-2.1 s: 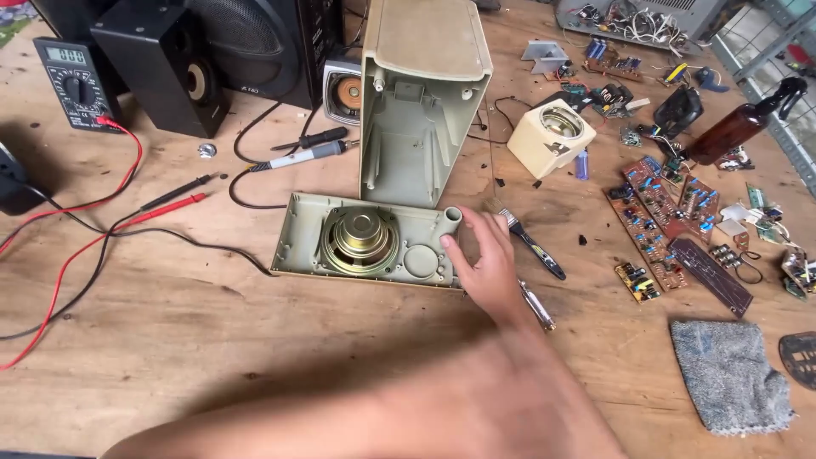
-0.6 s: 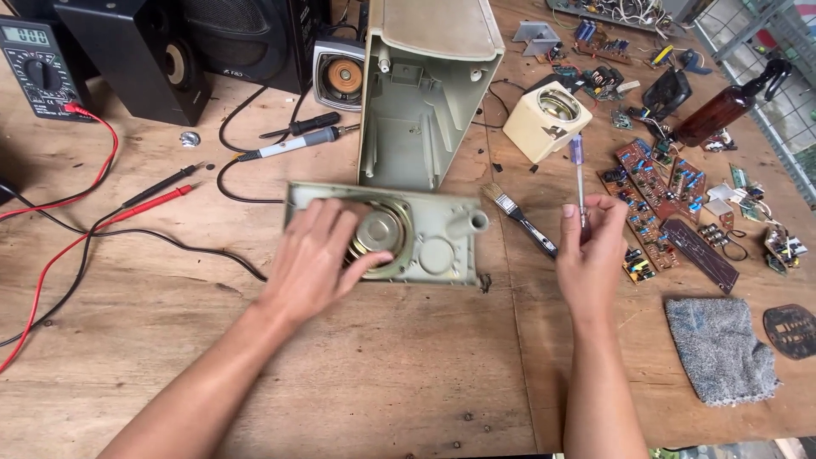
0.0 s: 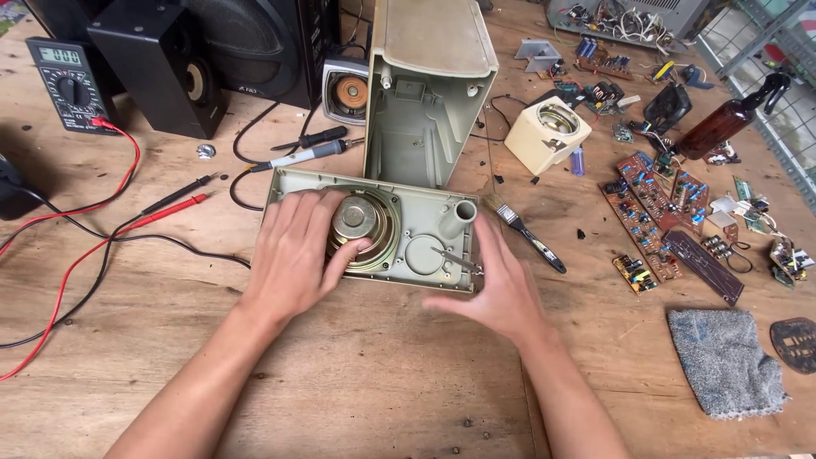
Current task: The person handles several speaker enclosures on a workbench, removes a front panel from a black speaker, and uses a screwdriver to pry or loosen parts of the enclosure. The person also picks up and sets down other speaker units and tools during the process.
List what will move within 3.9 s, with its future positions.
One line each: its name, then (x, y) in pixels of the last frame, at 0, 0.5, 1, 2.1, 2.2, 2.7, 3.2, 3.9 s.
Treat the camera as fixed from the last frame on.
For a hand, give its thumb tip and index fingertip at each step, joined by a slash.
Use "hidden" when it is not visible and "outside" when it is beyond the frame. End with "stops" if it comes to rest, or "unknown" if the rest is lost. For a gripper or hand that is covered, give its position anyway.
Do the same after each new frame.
beige speaker front panel with driver: (372, 232) (429, 265) (440, 180) (430, 178) (429, 192) (419, 177) (410, 142) (443, 132)
beige speaker enclosure: (427, 96) (427, 96) (427, 96) (427, 96) (427, 96) (427, 96) (427, 96) (454, 60)
clear-handled screwdriver: (467, 264) (548, 293) (542, 252) hidden hidden (471, 116) (432, 54) (486, 149)
left hand: (362, 244)/(341, 198) (377, 252)/(373, 218) (396, 246)/(363, 167) (361, 202)/(344, 135) (339, 235)/(313, 176) (386, 238)/(345, 178) (379, 190)/(362, 184) (409, 163)/(394, 131)
right hand: (423, 309)/(470, 211) (507, 263)/(518, 255) (510, 231)/(500, 244) (510, 246)/(504, 243) (513, 232)/(526, 228) (466, 147)/(484, 118) (450, 113)/(467, 73) (461, 146)/(467, 138)

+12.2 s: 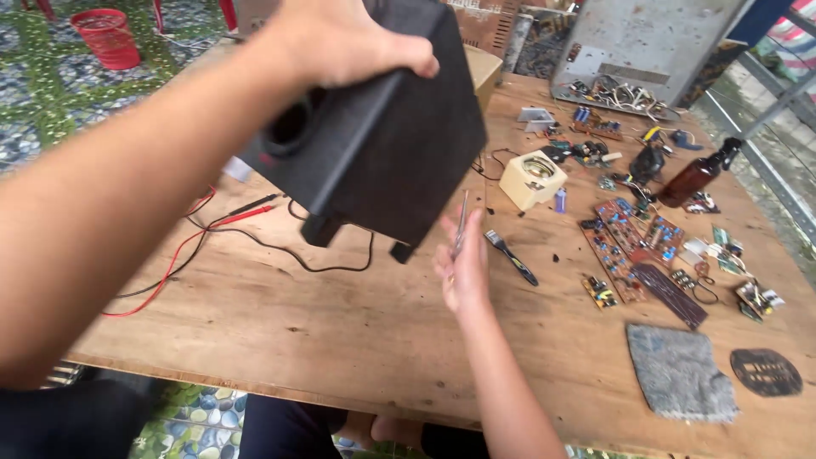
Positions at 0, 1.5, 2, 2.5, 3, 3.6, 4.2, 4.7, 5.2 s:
clear-handled screwdriver: (460, 229) (485, 187) (481, 233) (476, 286) (466, 290) (474, 291) (483, 292) (435, 294) (409, 319)
black wooden speaker box: hidden (416, 172) (446, 179) (444, 176) (440, 181) (440, 181) (440, 181) (415, 179) (413, 175)
black speaker front panel with port tube: hidden (368, 223) (426, 245) (433, 249) (429, 263) (392, 277) (326, 272) (314, 281) (298, 289)
soldering iron with black cord: hidden hidden (319, 170) (319, 170) (342, 180) (341, 163) stops
right hand: (477, 213)/(457, 210) (478, 180)/(476, 186) (523, 178)/(506, 175) (448, 276)/(472, 267) (445, 279)/(463, 284) (413, 305)/(435, 313) (451, 284)/(485, 270) (417, 292)/(429, 272) (394, 335)/(395, 311)

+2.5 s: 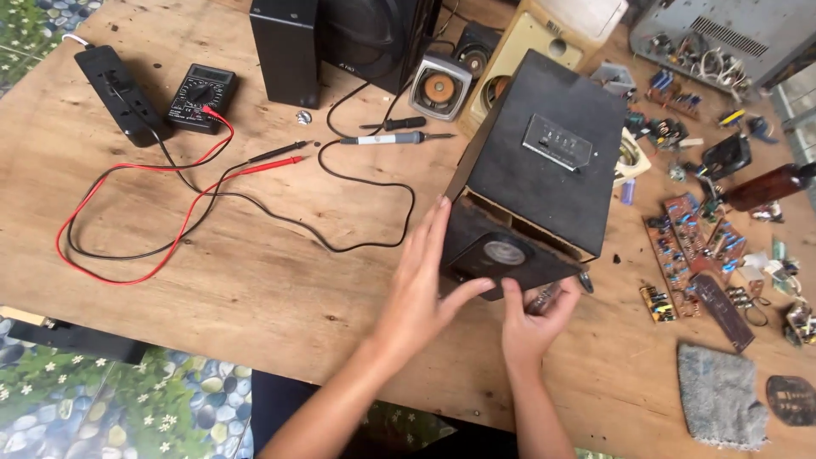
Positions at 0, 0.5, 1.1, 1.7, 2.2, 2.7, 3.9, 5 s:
clear-handled screwdriver: (543, 300) (531, 303) (543, 308) (556, 313) (499, 305) (464, 328) (655, 416) (673, 380)
black wooden speaker box: (538, 166) (530, 171) (530, 171) (530, 171) (506, 168) (512, 168) (512, 168) (531, 183)
black speaker front panel with port tube: (510, 259) (490, 262) (459, 287) (400, 296) (382, 304) (363, 314) (539, 398) (614, 344)
soldering iron with black cord: (386, 138) (389, 137) (408, 128) stops
left hand: (485, 281)/(443, 205) (304, 221)/(304, 212) (436, 289)/(424, 231) (441, 360)/(329, 249) (416, 370)/(304, 253) (383, 363)/(298, 240) (300, 328)/(322, 242) (434, 255)/(419, 268)
right hand: (510, 281)/(542, 277) (508, 286)/(526, 294) (471, 314)/(493, 325) (517, 294)/(563, 289) (476, 299)/(495, 279) (447, 348)/(446, 315) (610, 452)/(612, 396) (627, 375)/(665, 358)

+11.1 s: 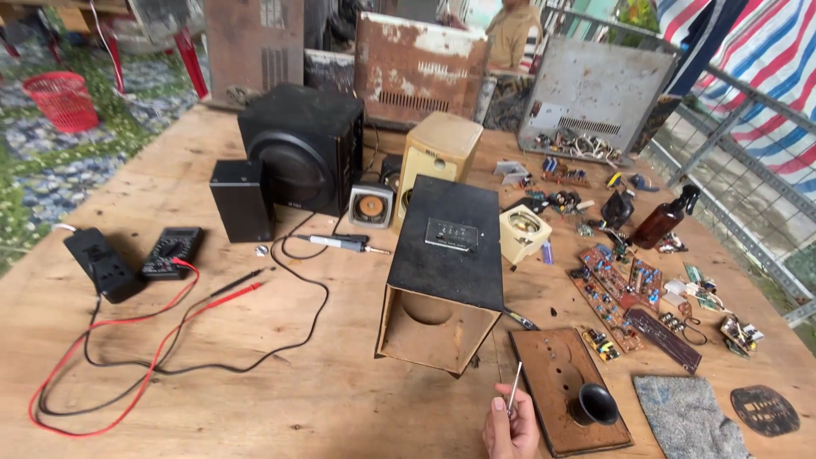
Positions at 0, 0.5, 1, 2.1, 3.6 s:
clear-handled screwdriver: (514, 393) (510, 384) (530, 409) (435, 372) (419, 363)
right hand: (497, 399)/(494, 388) (496, 392)/(496, 415) (530, 407)/(521, 386) (430, 387)/(435, 363) (415, 380)/(420, 358)

